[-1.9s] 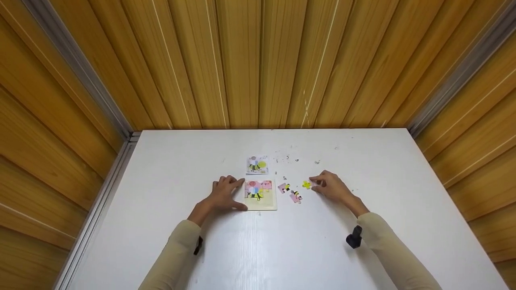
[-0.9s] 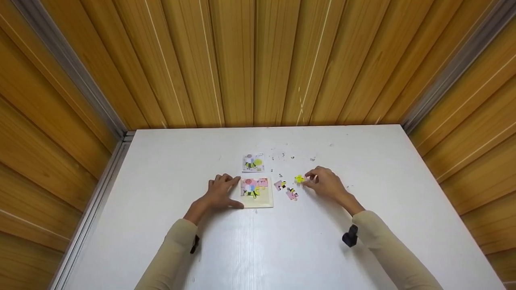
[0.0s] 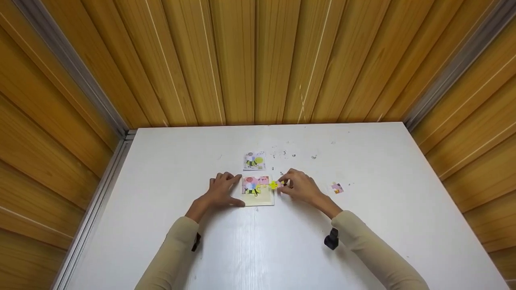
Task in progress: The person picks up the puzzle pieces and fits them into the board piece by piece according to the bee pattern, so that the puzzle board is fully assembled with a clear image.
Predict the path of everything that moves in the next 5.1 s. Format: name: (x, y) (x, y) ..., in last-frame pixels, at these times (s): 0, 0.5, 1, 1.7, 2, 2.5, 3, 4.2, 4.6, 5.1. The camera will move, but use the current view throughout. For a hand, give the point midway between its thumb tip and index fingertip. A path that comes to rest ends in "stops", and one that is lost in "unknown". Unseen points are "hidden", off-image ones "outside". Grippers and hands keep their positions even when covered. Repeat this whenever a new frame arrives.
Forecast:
yellow bee-face puzzle piece: (273, 185) (261, 188) stops
right hand: (282, 189) (272, 192) (271, 191) (266, 191) (267, 191) (267, 192) (271, 191) (264, 187) stops

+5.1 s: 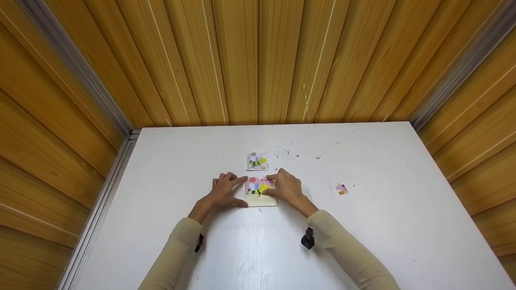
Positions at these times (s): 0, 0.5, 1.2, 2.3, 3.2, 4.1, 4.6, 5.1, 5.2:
pink corner puzzle piece with bee tail: hidden hidden (284, 185) (284, 185) (285, 183) (280, 184) (260, 194) stops
right hand: (269, 188) (270, 187) (285, 178) (311, 187) (290, 187) (285, 190) (267, 200) (260, 200) (260, 200)

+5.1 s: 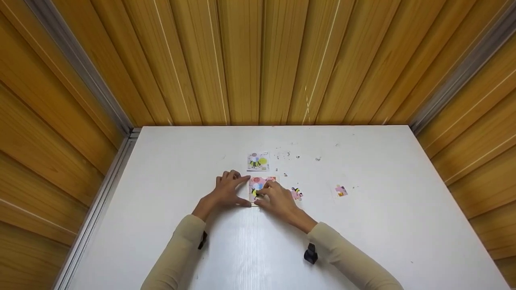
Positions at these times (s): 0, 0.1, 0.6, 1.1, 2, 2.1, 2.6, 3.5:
right hand: (261, 200) (260, 200) (258, 199) (256, 199) (257, 201) (257, 201) (259, 200) (273, 195)

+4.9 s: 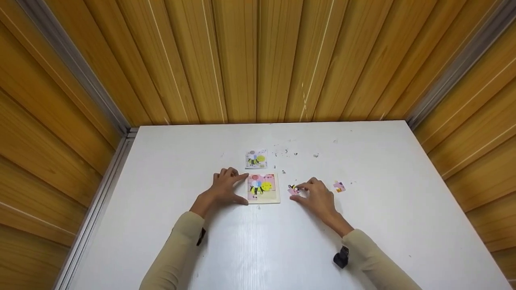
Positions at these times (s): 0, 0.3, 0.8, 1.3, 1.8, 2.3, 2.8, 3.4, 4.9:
pink edge puzzle piece with bee stripes: (294, 190) (293, 189) (291, 187) (268, 192) (263, 193) stops
right hand: (299, 195) (298, 194) (298, 191) (275, 196) (267, 198) (267, 197) (262, 198) (262, 198) (267, 197)

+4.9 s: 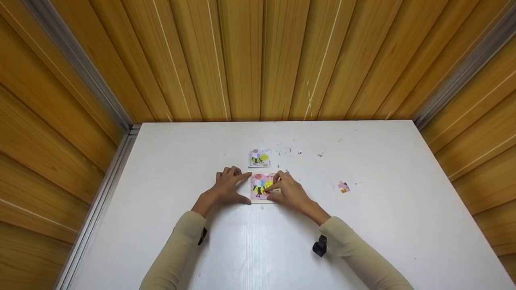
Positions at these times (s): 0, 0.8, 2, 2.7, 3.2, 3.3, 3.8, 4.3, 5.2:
right hand: (270, 197) (267, 197) (266, 189) (273, 188) (271, 190) (272, 190) (273, 187) (288, 180) (351, 192)

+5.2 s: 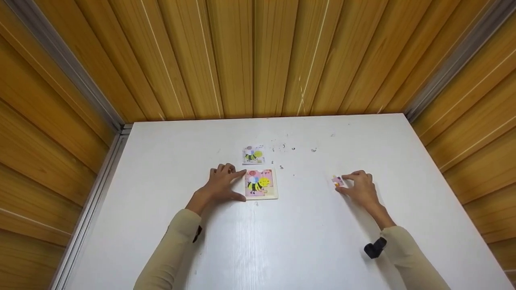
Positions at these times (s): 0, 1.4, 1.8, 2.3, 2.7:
pink corner puzzle piece with orange patch: (338, 182) (332, 182) (321, 182) (302, 181) (283, 186)
right hand: (344, 185) (338, 186) (328, 184) (308, 184) (289, 188)

